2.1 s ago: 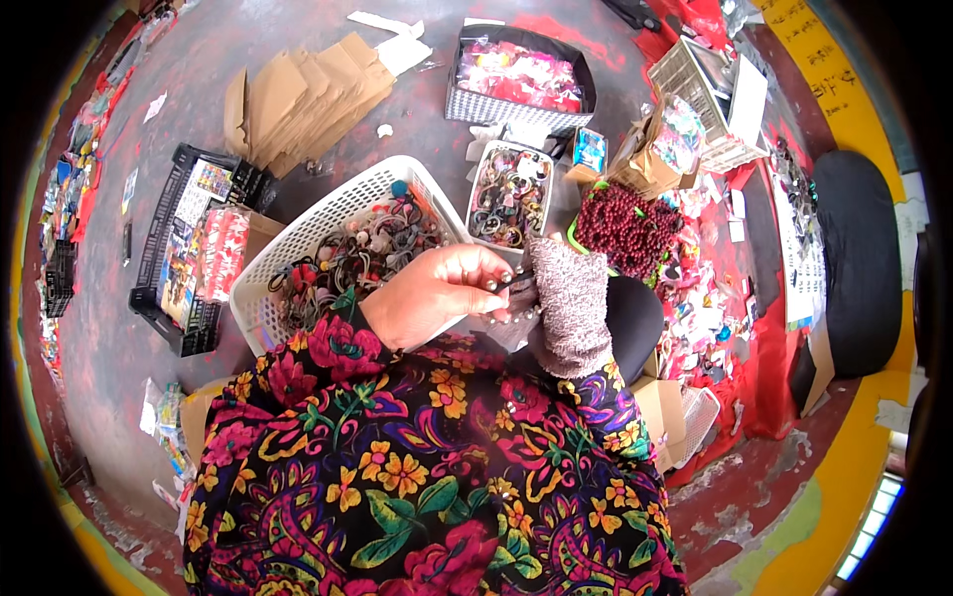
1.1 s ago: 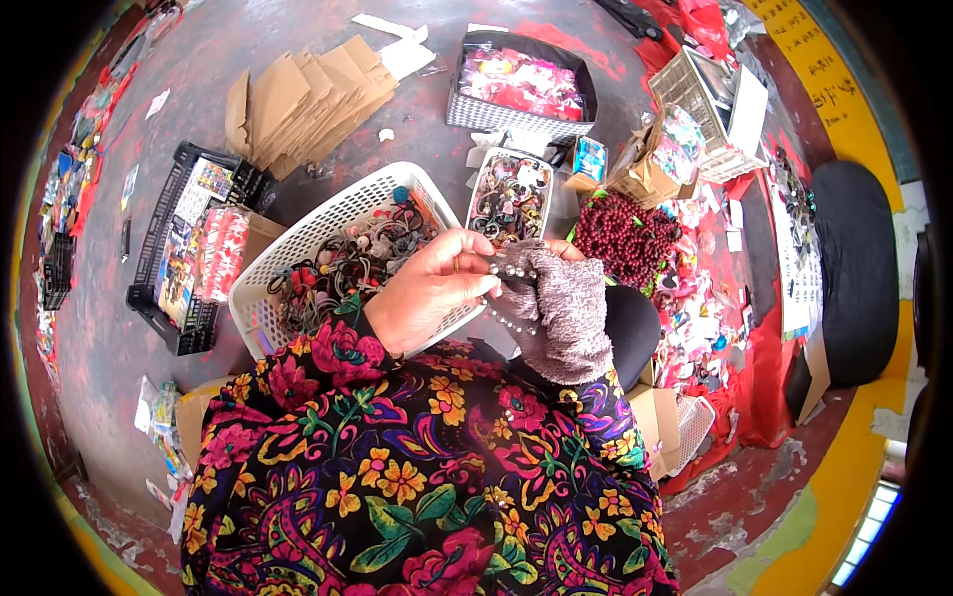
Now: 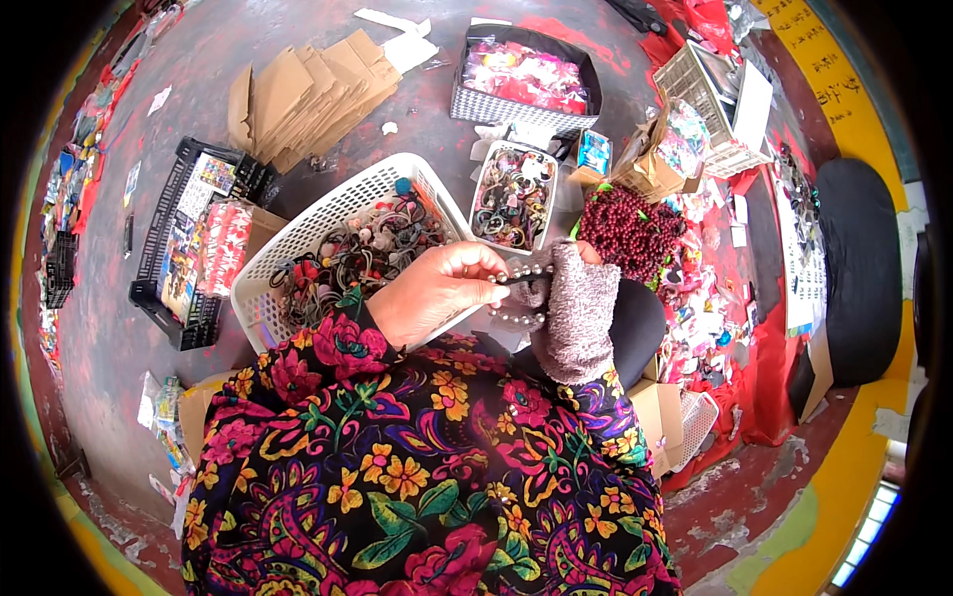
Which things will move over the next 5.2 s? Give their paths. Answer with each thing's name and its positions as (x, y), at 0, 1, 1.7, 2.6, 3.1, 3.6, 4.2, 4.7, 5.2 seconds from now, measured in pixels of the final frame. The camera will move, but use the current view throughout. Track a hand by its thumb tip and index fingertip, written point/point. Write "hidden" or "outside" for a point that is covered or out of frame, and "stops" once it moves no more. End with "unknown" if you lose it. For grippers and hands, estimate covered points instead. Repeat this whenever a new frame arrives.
mauve fuzzy cloth: (576, 313) (575, 315) (584, 351) (579, 260) (600, 256) (602, 255) (561, 285) (518, 322) (530, 319)
black hair tie with pearl beads: (520, 294) (501, 303) (504, 344) hidden hidden hidden hidden hidden hidden
dark hair tie with green and red beads: hidden hidden hidden hidden hidden (345, 215) (441, 254) stops
beige hair tie with orange charm: hidden hidden hidden hidden hidden (352, 245) (417, 304) (452, 312) (450, 310)
left hand: (498, 292)/(506, 281) (491, 292)/(497, 272) (494, 333)/(494, 315) (329, 223)/(331, 220) (360, 275)/(377, 260) (332, 232)/(341, 219) (437, 274)/(455, 284) (452, 309)/(463, 314) (452, 303)/(449, 289)
right hand: (554, 247)/(546, 254) (526, 267)/(527, 259) (519, 347)/(524, 333) (563, 243)/(564, 222) (574, 222)/(582, 208) (586, 222)/(574, 204) (520, 258)/(519, 221) (460, 284)/(469, 271) (479, 285)/(474, 273)

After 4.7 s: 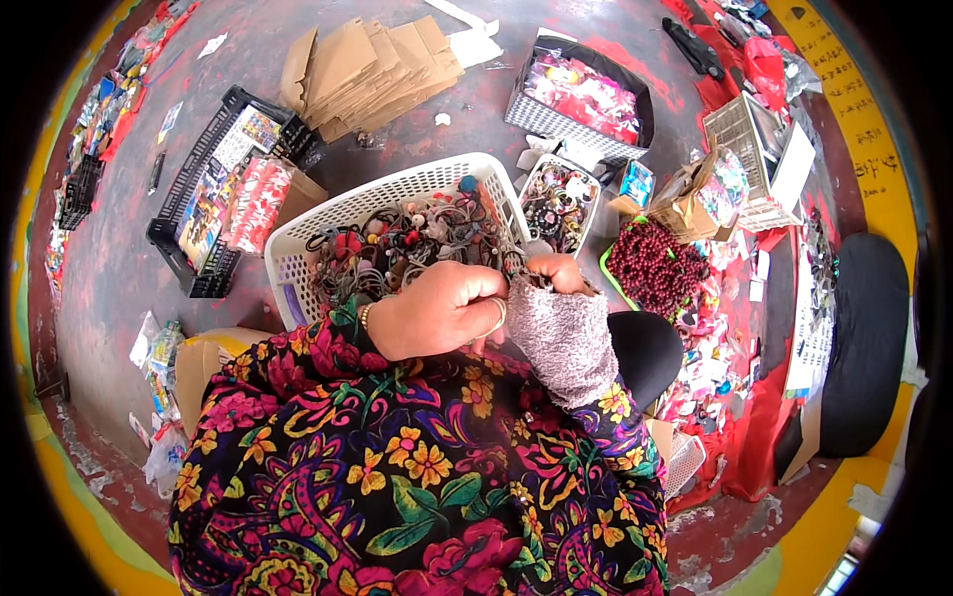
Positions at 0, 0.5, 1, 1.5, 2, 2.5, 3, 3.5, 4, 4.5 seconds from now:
mauve fuzzy cloth: (561, 337) (569, 336) (588, 314) (570, 335) (575, 339) (601, 326) (572, 340) (573, 346) (577, 326) (573, 332)
dark hair tie with green and red beads: (500, 259) (501, 261) (502, 263) (506, 274) (517, 292) (517, 306) (522, 316) (515, 303) (521, 317) (523, 313)
beige hair tie with orange charm: (497, 314) (497, 312) (462, 293) (485, 301) (477, 307) (473, 310) (487, 317) (484, 315) stops
left hand: (499, 312)/(508, 318) (500, 306)/(499, 292) (489, 276)/(503, 285) (488, 301)/(504, 299) (499, 308)/(496, 311) (491, 306)/(493, 319) (499, 313)/(499, 318) stops
right hand: (513, 290)/(523, 278) (527, 293)/(524, 281) (582, 256)/(560, 248) (511, 303)/(522, 265) (518, 308)/(532, 281) (560, 288)/(566, 259) (522, 300)/(524, 289) (508, 315)/(517, 291) (538, 288)/(538, 270) (521, 306)/(522, 295)

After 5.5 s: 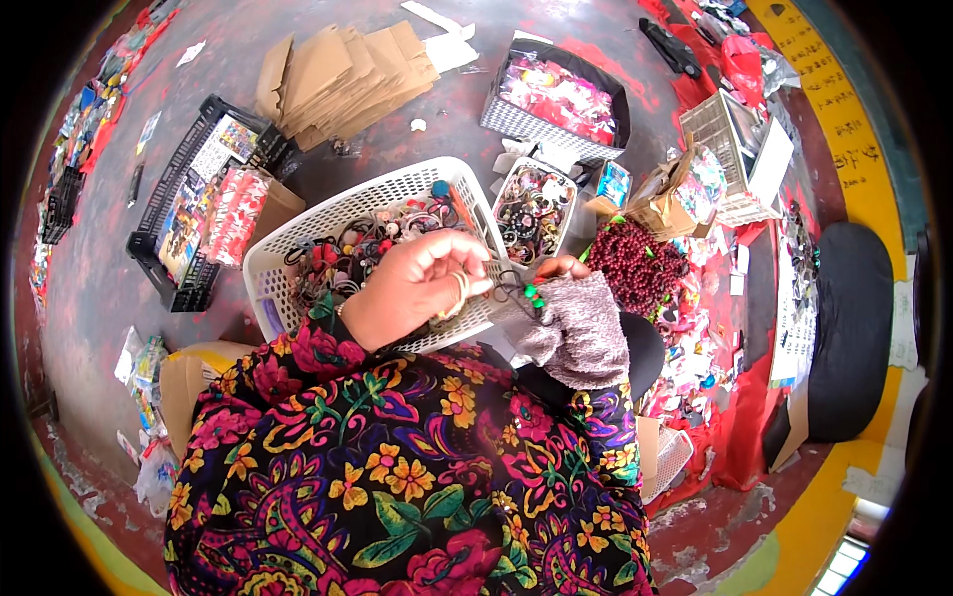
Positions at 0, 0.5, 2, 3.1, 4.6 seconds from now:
mauve fuzzy cloth: (573, 328) (572, 323) (586, 330) (559, 350) (536, 350)
dark hair tie with green and red beads: (524, 294) (485, 285) (479, 278) (470, 304) (466, 332)
beige hair tie with orange charm: (457, 295) (462, 305) (447, 291) (436, 326) (448, 349)
left hand: (474, 285)/(487, 265) (476, 309)/(497, 274) (460, 283)/(480, 267) (462, 326)/(474, 290) (460, 340)/(483, 321)
right hand: (541, 291)/(538, 277) (541, 277)/(528, 264) (561, 319)/(541, 273) (509, 342)/(494, 321) (470, 342)/(475, 278)

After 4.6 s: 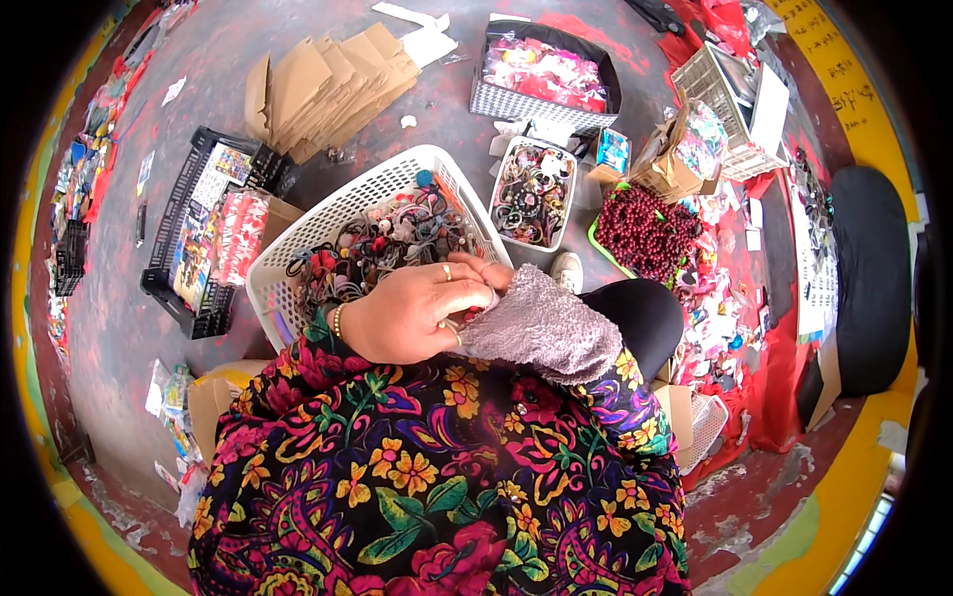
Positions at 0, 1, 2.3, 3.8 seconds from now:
mauve fuzzy cloth: (542, 326) (559, 324) (554, 324) (607, 262)
beige hair tie with orange charm: (451, 335) (456, 325) (454, 301) (438, 278)
left hand: (463, 325)/(482, 303) (468, 323)/(468, 311) (478, 289)/(481, 292) (441, 252)/(459, 258)
right hand: (473, 326)/(470, 261) (493, 327)/(468, 282) (468, 308)/(472, 264) (580, 263)/(572, 252)

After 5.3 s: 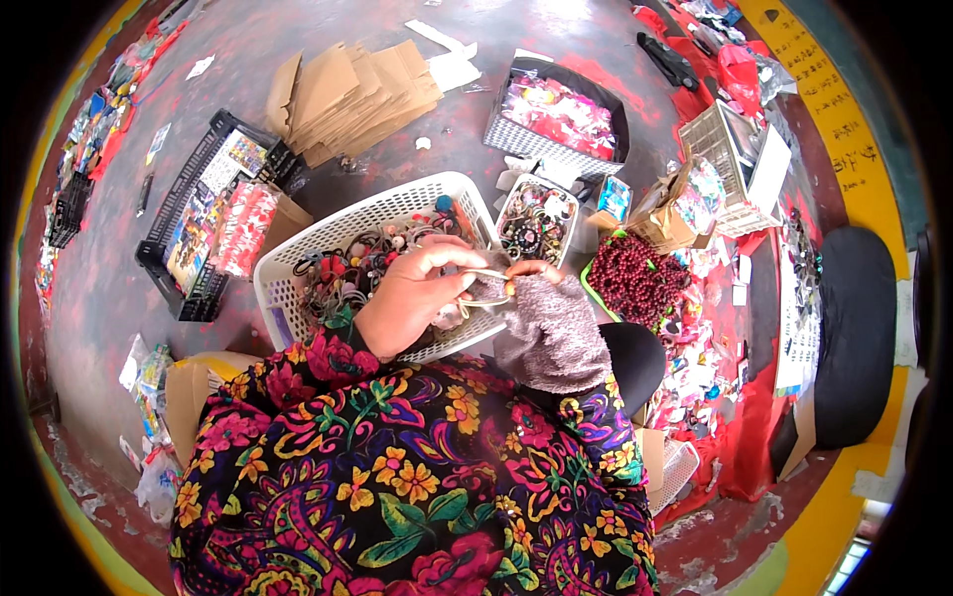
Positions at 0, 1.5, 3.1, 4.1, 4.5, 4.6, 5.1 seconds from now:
mauve fuzzy cloth: (551, 331) (547, 324) (559, 341) (552, 346) (549, 351) (551, 349) (525, 356)
beige hair tie with orange charm: (487, 288) (490, 293) (481, 341) (491, 330) (496, 330) (500, 331) (496, 319)
left hand: (467, 282)/(482, 272) (487, 303)/(490, 307) (492, 340)/(490, 345) (489, 335)/(486, 335) (486, 339)/(492, 336) (486, 338)/(492, 334) (489, 335)/(516, 326)
right hand: (522, 283)/(511, 274) (533, 275)/(520, 263) (491, 339)/(499, 314) (495, 320)/(499, 311) (496, 312)/(499, 292) (499, 316)/(502, 292) (466, 311)/(468, 271)

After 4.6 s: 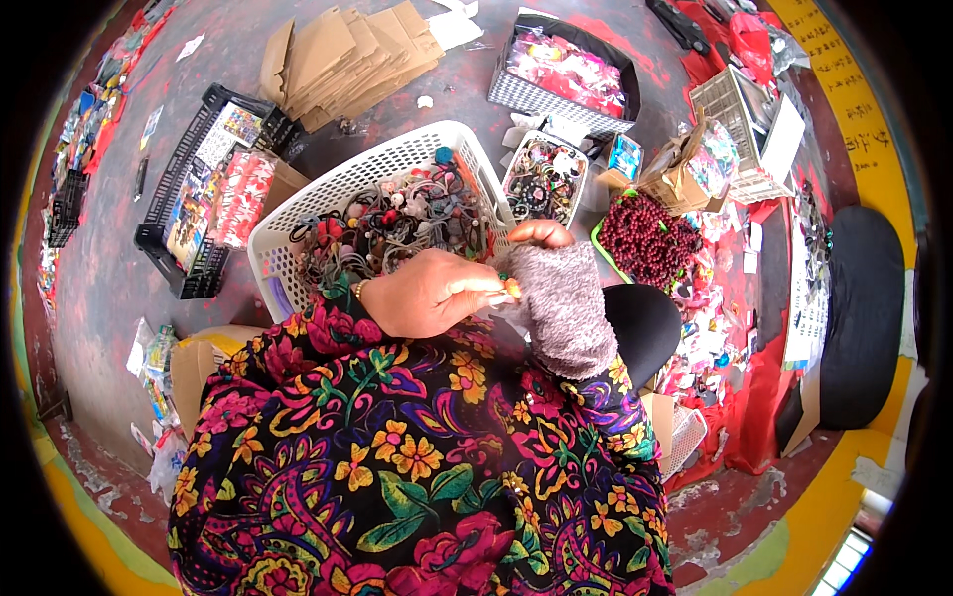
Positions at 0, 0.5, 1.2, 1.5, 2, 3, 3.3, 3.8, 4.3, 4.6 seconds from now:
mauve fuzzy cloth: (563, 310) (534, 318) (568, 304) (573, 325) (627, 248) (579, 299) (608, 290) (562, 297) (555, 292) (545, 294)
beige hair tie with orange charm: (508, 291) (504, 278) (498, 258) (509, 283) hidden hidden hidden hidden hidden hidden
cream hair tie with yellow charm: hidden hidden hidden hidden hidden (423, 228) (421, 203) (465, 222) (491, 252) (491, 264)
left hand: (492, 298)/(499, 294) (496, 295)/(524, 285) (486, 270)/(500, 277) (489, 290)/(485, 297) (403, 179)/(427, 174) (414, 244)/(412, 237) (394, 189)/(404, 186) (429, 215)/(449, 205) (480, 281)/(494, 229) (483, 302)/(511, 250)
right hand: (506, 275)/(510, 249) (471, 269)/(472, 226) (521, 271)/(523, 228) (507, 294)/(510, 284) (604, 231)/(597, 224) (546, 290)/(544, 253) (575, 263)/(580, 235) (501, 245)/(488, 221) (503, 281)/(501, 260) (482, 295)/(481, 274)

